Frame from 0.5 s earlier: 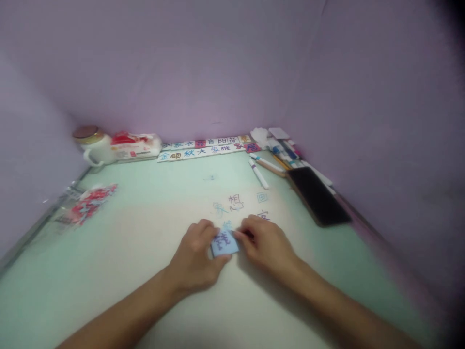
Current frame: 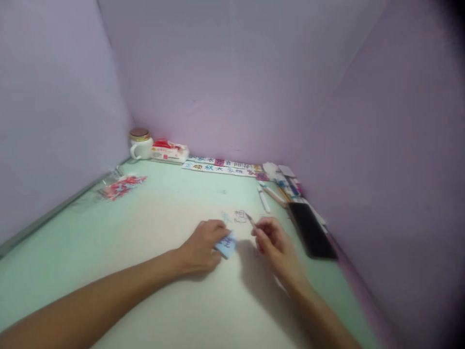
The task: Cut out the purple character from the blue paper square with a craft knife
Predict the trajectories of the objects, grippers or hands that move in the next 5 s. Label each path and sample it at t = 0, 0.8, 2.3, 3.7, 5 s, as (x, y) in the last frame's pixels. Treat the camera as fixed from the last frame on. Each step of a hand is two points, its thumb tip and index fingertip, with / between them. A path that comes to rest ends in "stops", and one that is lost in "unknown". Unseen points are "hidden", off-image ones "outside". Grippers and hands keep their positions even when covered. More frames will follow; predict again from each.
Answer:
blue paper square with purple character: (226, 246) (224, 245) (227, 246) (221, 225) (223, 236)
silver craft knife: (254, 224) (262, 236) (259, 235) (252, 237) (254, 250)
left hand: (216, 252)/(232, 237) (225, 257)/(230, 236) (226, 258)/(233, 239) (219, 236)/(218, 215) (217, 245)/(224, 222)
right hand: (257, 228)/(256, 229) (247, 234)/(244, 243) (244, 238)/(245, 250) (230, 228)/(240, 229) (240, 236)/(245, 235)

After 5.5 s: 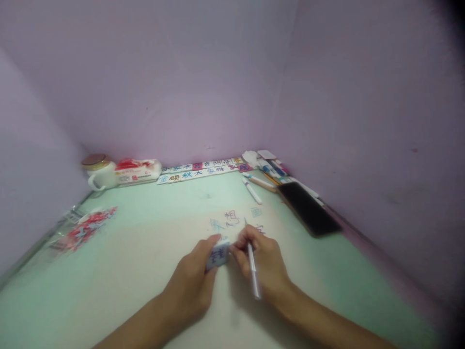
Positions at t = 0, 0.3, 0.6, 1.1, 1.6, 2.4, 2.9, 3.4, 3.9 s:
blue paper square with purple character: (219, 255) (219, 255) (220, 255) (224, 253) (223, 253) (210, 257) (217, 268) (220, 271) (224, 272)
silver craft knife: (252, 263) (252, 263) (257, 246) (259, 245) (259, 244) (270, 230) (272, 250) (273, 259) (251, 243)
left hand: (213, 265)/(220, 238) (213, 266)/(221, 239) (216, 266)/(217, 236) (220, 265)/(220, 245) (221, 262)/(222, 233) (213, 265)/(214, 245) (220, 289)/(217, 257) (222, 289)/(215, 270) (220, 287)/(217, 269)
right hand: (235, 248)/(242, 252) (236, 248)/(243, 250) (232, 245)/(241, 242) (229, 243)/(243, 239) (228, 244)/(242, 240) (241, 229)/(254, 227) (253, 244)/(240, 235) (271, 243)/(259, 249) (264, 254)/(257, 256)

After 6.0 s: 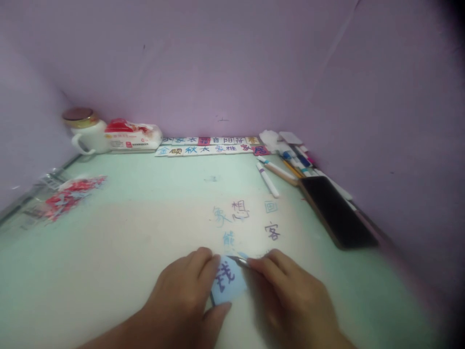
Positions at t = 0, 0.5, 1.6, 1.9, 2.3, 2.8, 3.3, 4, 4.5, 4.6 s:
silver craft knife: (243, 261) (240, 256) (241, 264) (240, 262) (245, 247) (246, 263) (242, 262) (258, 258) stops
left hand: (214, 295)/(222, 262) (219, 295)/(224, 267) (218, 299)/(221, 283) (220, 300)/(221, 285) (219, 298)/(222, 281) (221, 297)/(221, 279) (219, 301)/(223, 286) (221, 301)/(224, 275) (222, 302)/(224, 278) (223, 301)/(227, 274)
right hand: (266, 276)/(248, 267) (263, 269)/(245, 264) (267, 278)/(248, 270) (266, 274)/(247, 269) (267, 260)/(252, 256) (267, 277)/(249, 270) (269, 280)/(250, 276) (270, 262)/(256, 261) (271, 261)/(261, 265) (273, 260)/(262, 263)

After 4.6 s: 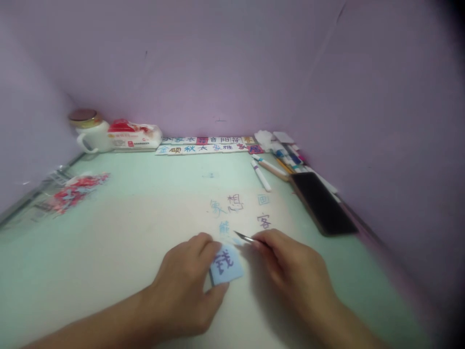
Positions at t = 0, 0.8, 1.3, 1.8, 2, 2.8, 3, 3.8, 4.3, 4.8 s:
silver craft knife: (251, 240) (245, 243) (244, 245) (242, 246) (242, 247) (242, 244) stops
left hand: (219, 279)/(222, 256) (222, 277)/(224, 249) stops
right hand: (262, 242)/(253, 246) (252, 244)/(249, 248) (249, 244)/(250, 253) (246, 245)/(249, 253) (247, 246)/(250, 255) (247, 245)/(249, 253) (248, 244)/(250, 252) (247, 243)/(249, 251) (248, 243)/(250, 253) (251, 241)/(252, 252)

